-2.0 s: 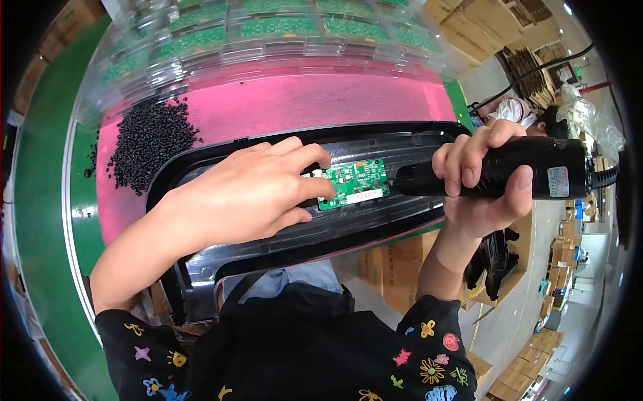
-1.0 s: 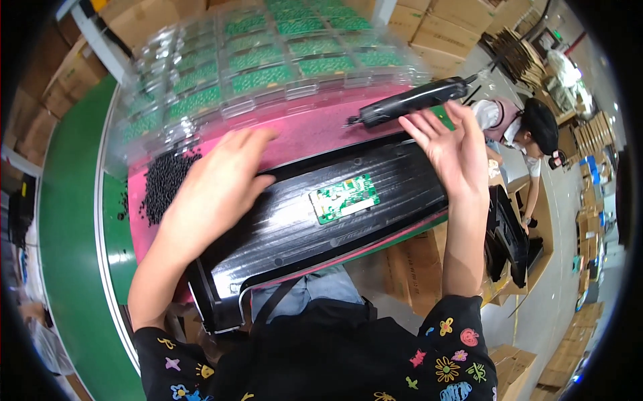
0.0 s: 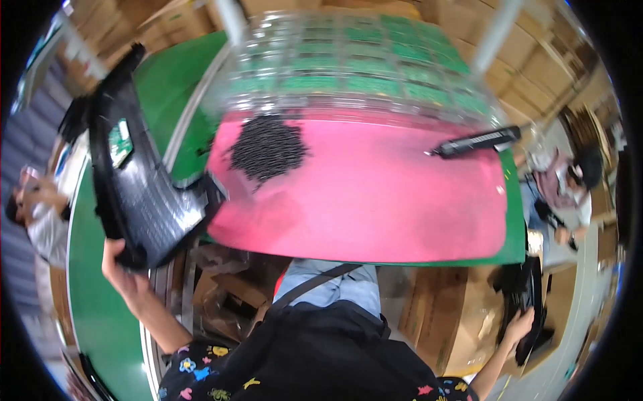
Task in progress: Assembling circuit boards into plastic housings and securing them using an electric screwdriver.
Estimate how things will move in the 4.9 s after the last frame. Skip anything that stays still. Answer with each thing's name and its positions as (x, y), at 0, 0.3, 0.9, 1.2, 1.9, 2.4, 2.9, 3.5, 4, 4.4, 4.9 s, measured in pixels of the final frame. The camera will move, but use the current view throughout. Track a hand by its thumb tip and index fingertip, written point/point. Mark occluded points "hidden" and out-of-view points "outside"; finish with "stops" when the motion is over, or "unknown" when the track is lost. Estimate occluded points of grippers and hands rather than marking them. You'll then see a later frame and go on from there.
black electric screwdriver: (477, 142) (477, 142) (477, 142) (477, 142) (477, 142) (477, 142) (477, 142) (477, 142) (475, 143) (477, 122) (499, 191)
black plastic housing with green circuit board: (136, 180) (115, 205) (111, 216) stops
black plastic housing: (524, 301) (550, 295) (404, 221) (387, 218) (389, 224) stops
green circuit board: hidden hidden hidden hidden (393, 30) (441, 150) (417, 217) (416, 211) (419, 208) (416, 207) (418, 194)
left hand: (119, 241)/(117, 227) (107, 234)/(110, 224) (311, 161)/(314, 123) (354, 178)/(350, 163) (321, 155)/(306, 128) (395, 184)/(410, 128) (385, 233)/(396, 198) (383, 231)/(399, 194) (380, 233)/(402, 184) (387, 212)/(394, 189) (406, 225)/(407, 215)
right hand: (520, 313)/(530, 308) (547, 300)/(555, 294) (406, 262)/(399, 250) (428, 87)/(426, 64) (395, 43)/(407, 10) (466, 173)/(479, 116) (437, 242)/(443, 205) (437, 234)/(442, 198) (504, 141)/(512, 126) (495, 104)/(493, 95) (582, 189)/(545, 152)

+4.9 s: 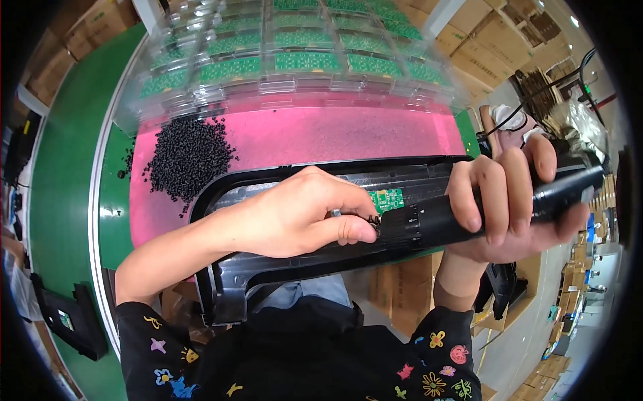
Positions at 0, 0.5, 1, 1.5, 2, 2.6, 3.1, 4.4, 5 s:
black electric screwdriver: (487, 209) (490, 227) (497, 247) (485, 248) (471, 244) (496, 183) (486, 165) (479, 225) (487, 232)
left hand: (366, 240)/(365, 224) (354, 219)/(359, 207) (363, 222)/(370, 210) (362, 219)/(369, 209) (356, 228)/(359, 212) (343, 215)/(341, 206) (339, 236)/(333, 226) (368, 246)/(371, 215) (356, 226)/(365, 213)
right hand: (585, 213)/(548, 166) (580, 264)/(556, 199) (574, 315)/(577, 258) (566, 324)/(572, 265) (552, 336)/(557, 256) (543, 191)/(501, 144) (516, 166)/(473, 140) (573, 247)/(549, 204) (575, 265)/(561, 218)

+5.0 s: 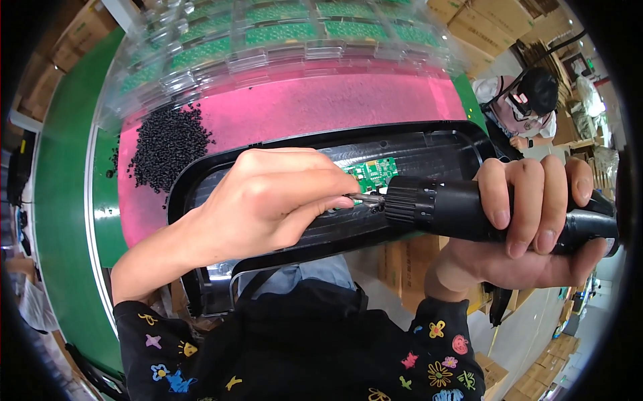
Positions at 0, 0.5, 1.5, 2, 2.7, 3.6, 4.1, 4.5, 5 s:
black electric screwdriver: (492, 212) (531, 218) (516, 245) (517, 185) (491, 148) (491, 132) (512, 200) (509, 222) (471, 191)
green circuit board: (370, 177) (370, 177) (370, 177) (374, 181) (374, 182) (374, 183) (359, 187) stops
left hand: (339, 205)/(347, 189) (327, 188)/(335, 180) (390, 226)/(381, 198) (356, 212)/(355, 163) (351, 206)/(354, 167) (357, 207)/(352, 170) (354, 194)/(366, 181) (338, 190)/(342, 175) (332, 181)/(333, 161)
right hand: (598, 257)/(584, 194) (551, 257)/(524, 180) (587, 318)/(600, 255) (584, 239)/(565, 165) (552, 176)/(502, 115) (542, 148)/(479, 96) (606, 234)/(583, 175) unknown

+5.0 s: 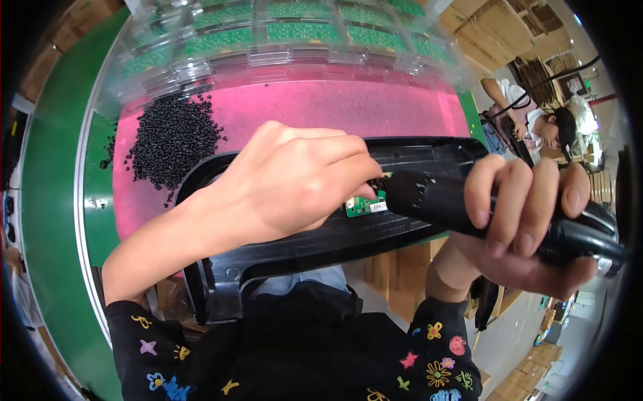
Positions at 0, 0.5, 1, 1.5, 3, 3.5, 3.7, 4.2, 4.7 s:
black electric screwdriver: (497, 214) (470, 166) (460, 146) (485, 207) (468, 230) (507, 228) (514, 201) (503, 191) (505, 183)
green circuit board: (368, 203) (368, 203) (368, 203) (368, 203) (368, 203) (368, 203) (380, 196) stops
left hand: (356, 190)/(361, 171) (342, 144)/(336, 139) (343, 157)/(337, 148) (354, 181)/(358, 170) (343, 204)/(339, 191) (361, 209)/(367, 178) (340, 195)/(352, 173) (335, 196)/(348, 179) (337, 186)/(349, 171)
right hand: (581, 296)/(577, 200) (535, 174)/(461, 115) (507, 159)/(433, 105) (585, 276)/(575, 206) (550, 319)/(534, 217) (577, 292)/(563, 209) (562, 219)/(522, 166) (556, 209)/(516, 161) (548, 188)/(501, 147)

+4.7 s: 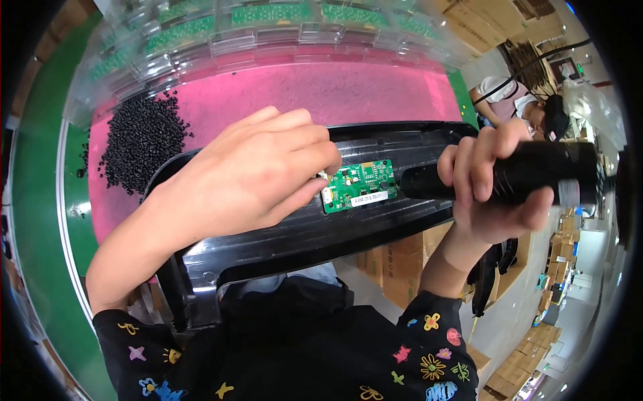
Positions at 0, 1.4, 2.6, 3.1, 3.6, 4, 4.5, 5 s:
black electric screwdriver: (504, 175) (431, 78) stops
black plastic housing: (316, 219) (29, 260) (48, 301) stops
black plastic housing: hidden (481, 237) (317, 199) (320, 210) (314, 200) (317, 212) stops
green circuit board: hidden hidden hidden outside (400, 16) (427, 148) (347, 187) (343, 186)
left hand: (313, 181)/(325, 164) (48, 321)/(45, 312) (257, 168)/(246, 145) (231, 183)/(233, 160) (211, 171)/(209, 138) (288, 200)/(293, 64) (301, 215)/(308, 168) (302, 216)/(309, 168)
right hand: (554, 182)/(499, 133) (478, 235)/(486, 233) (324, 220)/(348, 212) outside outside (466, 189)/(488, 53) (386, 203)/(385, 156) (382, 201)/(377, 157)

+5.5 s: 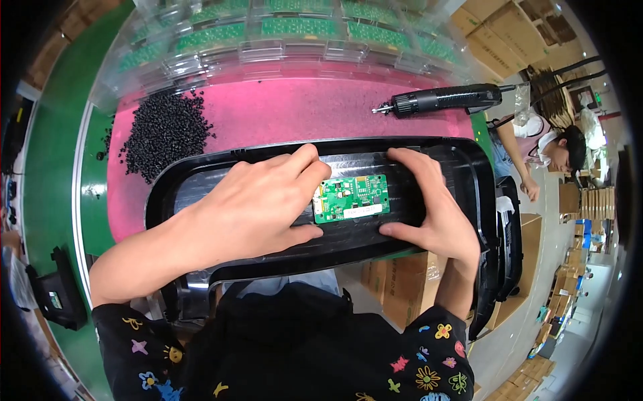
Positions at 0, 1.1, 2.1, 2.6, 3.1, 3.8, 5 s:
black electric screwdriver: (445, 99) (459, 71) (513, 288) (483, 297) (502, 174) (491, 159) (460, 202)
green circuit board: (352, 198) (345, 206) (347, 203) (347, 203) (352, 200) (351, 199) (331, 214)
left hand: (309, 227)/(321, 176) (324, 201)/(325, 177) (307, 199)/(318, 188) (320, 210)/(322, 196) (314, 228)/(314, 207) (304, 223)/(305, 206) (289, 191)/(304, 172)
right hand: (394, 216)/(405, 157) (484, 41)/(463, 31) unknown

